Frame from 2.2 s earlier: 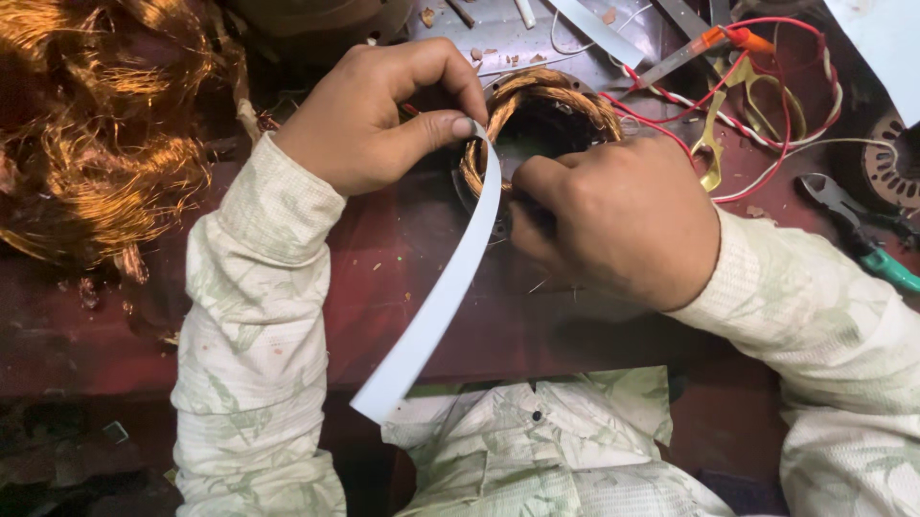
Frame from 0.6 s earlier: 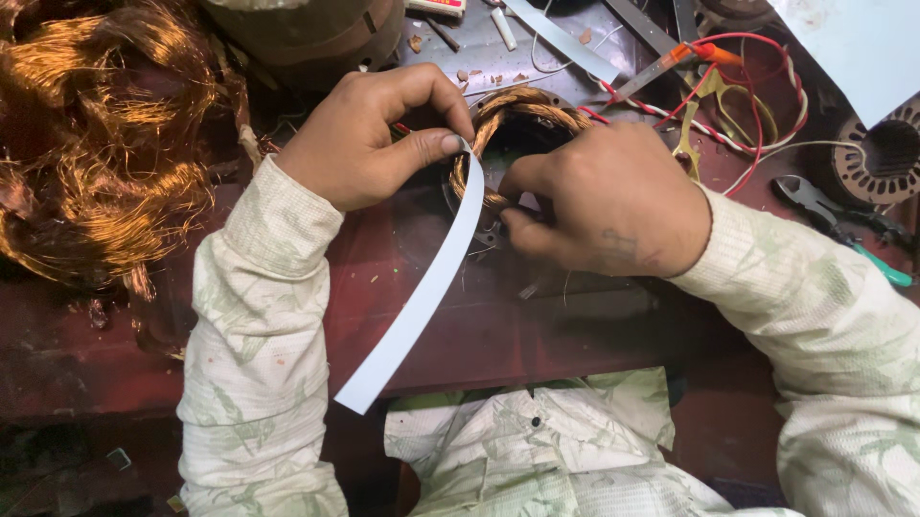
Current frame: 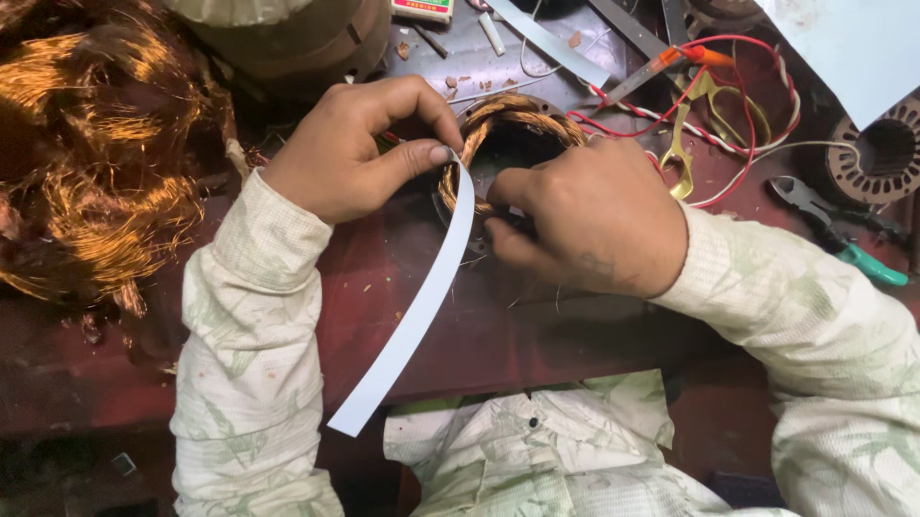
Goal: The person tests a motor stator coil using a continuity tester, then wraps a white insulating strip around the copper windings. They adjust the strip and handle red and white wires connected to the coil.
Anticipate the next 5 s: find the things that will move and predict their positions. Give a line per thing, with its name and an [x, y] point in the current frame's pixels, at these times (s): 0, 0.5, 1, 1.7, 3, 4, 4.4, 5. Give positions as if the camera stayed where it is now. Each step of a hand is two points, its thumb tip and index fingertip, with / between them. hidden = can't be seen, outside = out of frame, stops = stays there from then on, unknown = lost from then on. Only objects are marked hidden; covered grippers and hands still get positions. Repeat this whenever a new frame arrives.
white insulating strip: [425, 307] [430, 307] [504, 284] [483, 222] [479, 227] [536, 234] [534, 244] [571, 249]
left hand: [443, 152]/[443, 138] [443, 155]/[445, 141] [438, 169]/[451, 160] [454, 173]/[477, 157] [458, 179]/[467, 143] [461, 202]/[480, 141] stops
right hand: [497, 225]/[514, 206] [498, 219]/[514, 211] [546, 152]/[541, 157] [506, 237]/[494, 210] [542, 258]/[502, 227] [611, 233]/[581, 207] [602, 226]/[583, 201] [592, 229]/[576, 219]

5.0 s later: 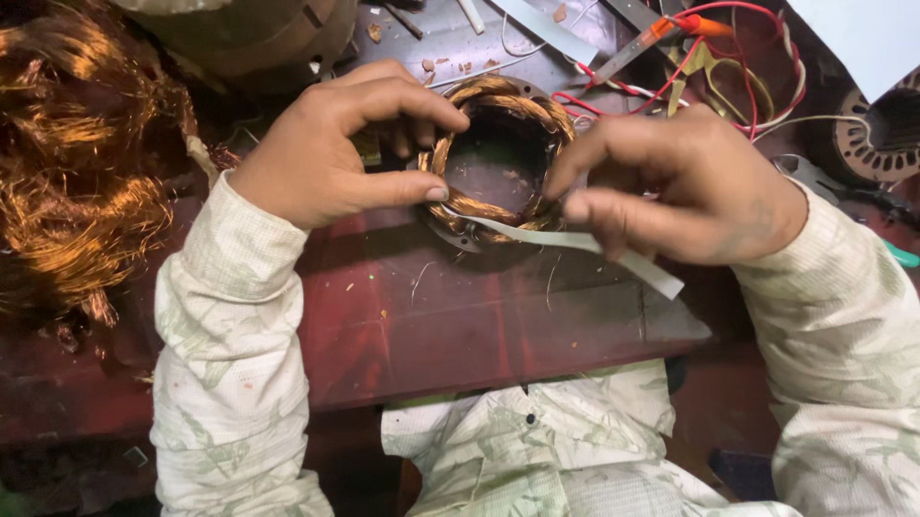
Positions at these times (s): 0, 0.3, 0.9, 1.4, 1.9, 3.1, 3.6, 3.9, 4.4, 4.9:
white insulating strip: [558, 240] [535, 245] [516, 258] [538, 239] [521, 225] [517, 220] [551, 199] [572, 186] [564, 185] [562, 193]
left hand: [435, 193]/[455, 129] [436, 192]/[452, 128] [434, 194]/[450, 132] [434, 192]/[450, 128] [435, 192]/[451, 129] [446, 185]/[461, 95] [500, 233]/[517, 212] [492, 239]/[504, 222] [512, 245]/[498, 223] [510, 246]/[497, 228]
right hand: [580, 218]/[564, 207] [592, 280]/[561, 272] [574, 264]/[536, 248] [570, 158]/[607, 94] [627, 218]/[580, 192] [595, 205]/[553, 190] [600, 216]/[551, 192] [648, 172]/[607, 135] [598, 149]/[577, 108] [573, 164]/[596, 152]

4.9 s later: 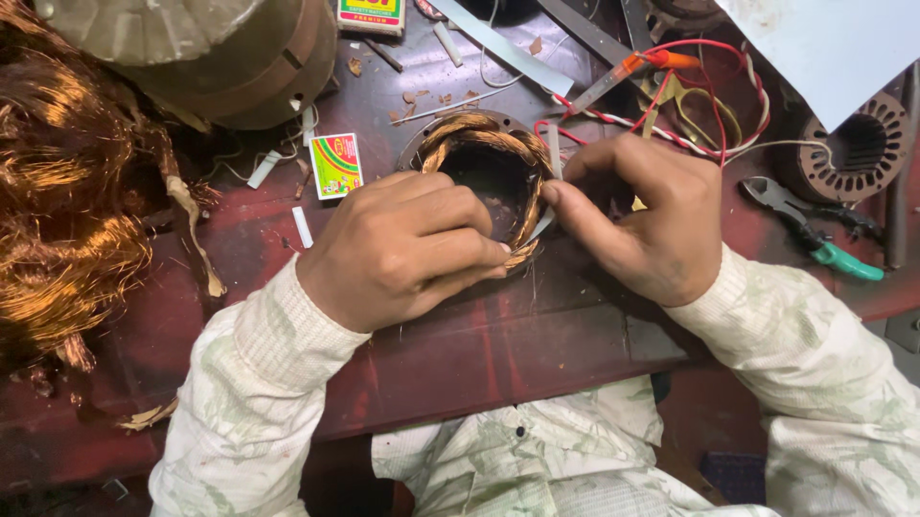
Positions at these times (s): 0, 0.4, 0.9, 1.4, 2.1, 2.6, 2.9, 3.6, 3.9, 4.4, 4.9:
white insulating strip: [546, 218] [547, 216] [551, 209] [552, 205] [546, 207] [539, 206] [530, 227] [548, 204] [541, 216] stops
white insulating strip: [492, 40] [492, 40] [492, 40] [492, 40] [492, 40] [492, 40] [492, 40] [492, 40] [492, 40] [462, 13] [476, 7]
left hand: [499, 273]/[485, 256] [505, 273]/[491, 254] [506, 272]/[493, 253] [515, 270]/[500, 251] [495, 271]/[502, 252] [483, 266]/[497, 251] [458, 257]/[509, 249] [443, 258]/[496, 254] [467, 246]/[460, 225] [467, 267]/[469, 126] [458, 265]/[416, 89]
right hand: [556, 190]/[577, 178] [551, 183]/[570, 166] [554, 171]/[559, 151] [564, 163]/[562, 151] [550, 159]/[559, 143] [543, 157]/[552, 140] [537, 200]/[547, 178] [637, 99]/[647, 88] [581, 95]/[572, 75] [541, 80]/[537, 46] [555, 46]/[555, 25]

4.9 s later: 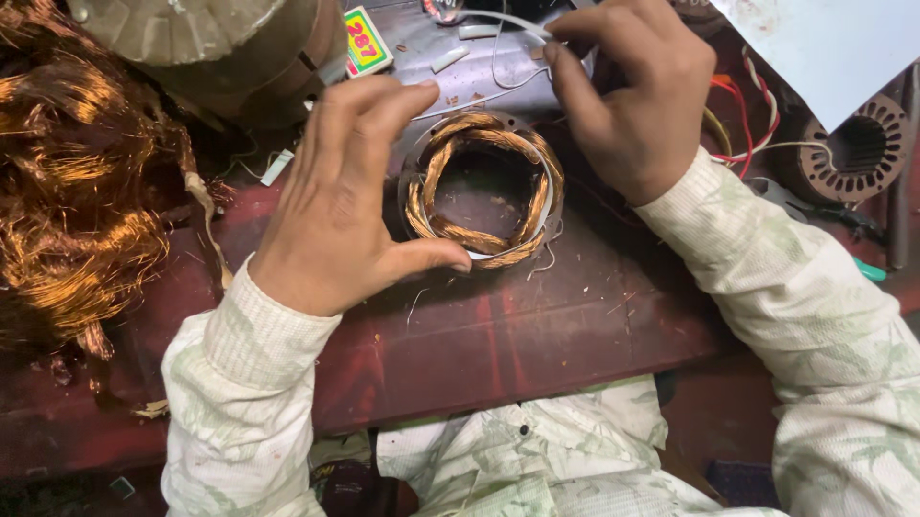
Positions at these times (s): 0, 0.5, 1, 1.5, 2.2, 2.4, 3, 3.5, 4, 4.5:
white insulating strip: [482, 16] [374, 63] [361, 111] [461, 121] [470, 120] [469, 121] [458, 123] stops
left hand: [463, 266]/[424, 94] [466, 272]/[459, 150] [471, 275]/[467, 160] [471, 265]/[449, 139] [471, 266]/[449, 130] [469, 265]/[447, 129] [469, 255]/[445, 126] [471, 256]/[448, 147] [470, 257]/[462, 144] [471, 256]/[454, 138]
right hand: [560, 54]/[560, 34] [514, 114]/[520, 96] [497, 124]/[502, 102] [540, 116]/[531, 97] [534, 131]/[527, 106] [528, 135]/[522, 115] [504, 134]/[520, 113] [512, 127]/[526, 117] stops

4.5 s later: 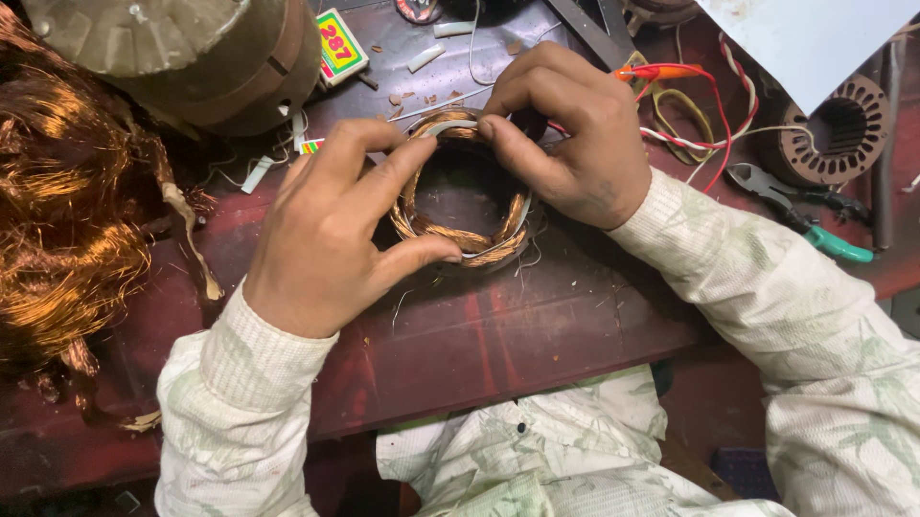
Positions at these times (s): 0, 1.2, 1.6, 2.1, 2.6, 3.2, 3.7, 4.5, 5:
white insulating strip: [433, 129] [423, 131] [424, 134] [429, 131] [433, 130] [392, 170] [389, 182] [401, 177] [401, 170]
left hand: [451, 260]/[427, 143] [457, 255]/[408, 147] [454, 254]/[414, 149] [456, 252]/[417, 145] [459, 254]/[419, 143] [354, 198]/[373, 146] [376, 259]/[382, 231] [401, 241]/[411, 213] [406, 232]/[403, 211]
right hand: [489, 127]/[504, 120] [502, 128]/[527, 126] [505, 132]/[527, 126] [513, 132]/[521, 128] [507, 145]/[505, 125] [499, 150]/[485, 134] stops

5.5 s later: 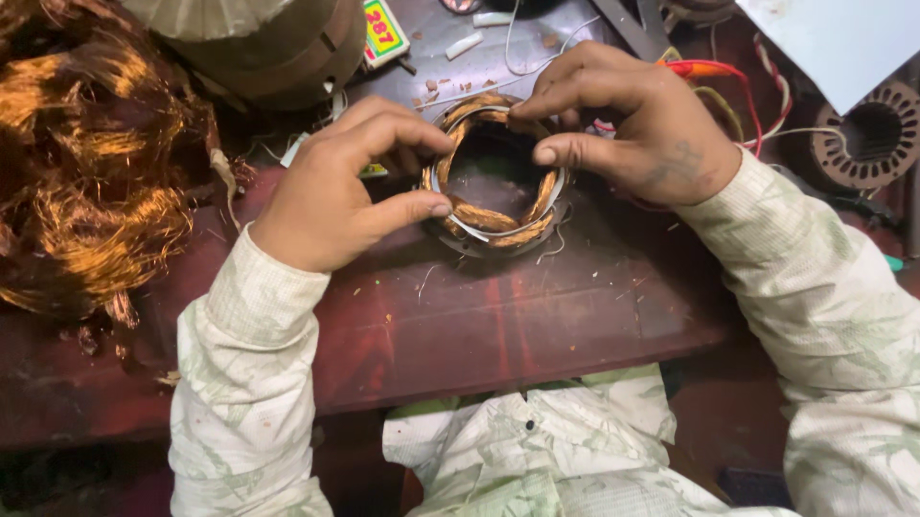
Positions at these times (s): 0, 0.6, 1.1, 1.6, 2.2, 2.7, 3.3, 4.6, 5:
white insulating strip: [436, 169] [430, 163] [435, 171] [432, 176] [432, 178] [446, 129] [443, 134] [451, 126] [444, 127]
left hand: [444, 209]/[441, 146] [442, 210]/[436, 148] [447, 220]/[445, 149] [460, 238]/[446, 155] [477, 233]/[442, 151] [459, 246]/[458, 224] [459, 238]/[452, 222] [507, 263]/[493, 206] [508, 261]/[481, 225]
right hand: [538, 162]/[522, 116] [542, 155]/[516, 114] [553, 189]/[521, 118] [556, 214]/[518, 118] [552, 211]/[515, 117] stops

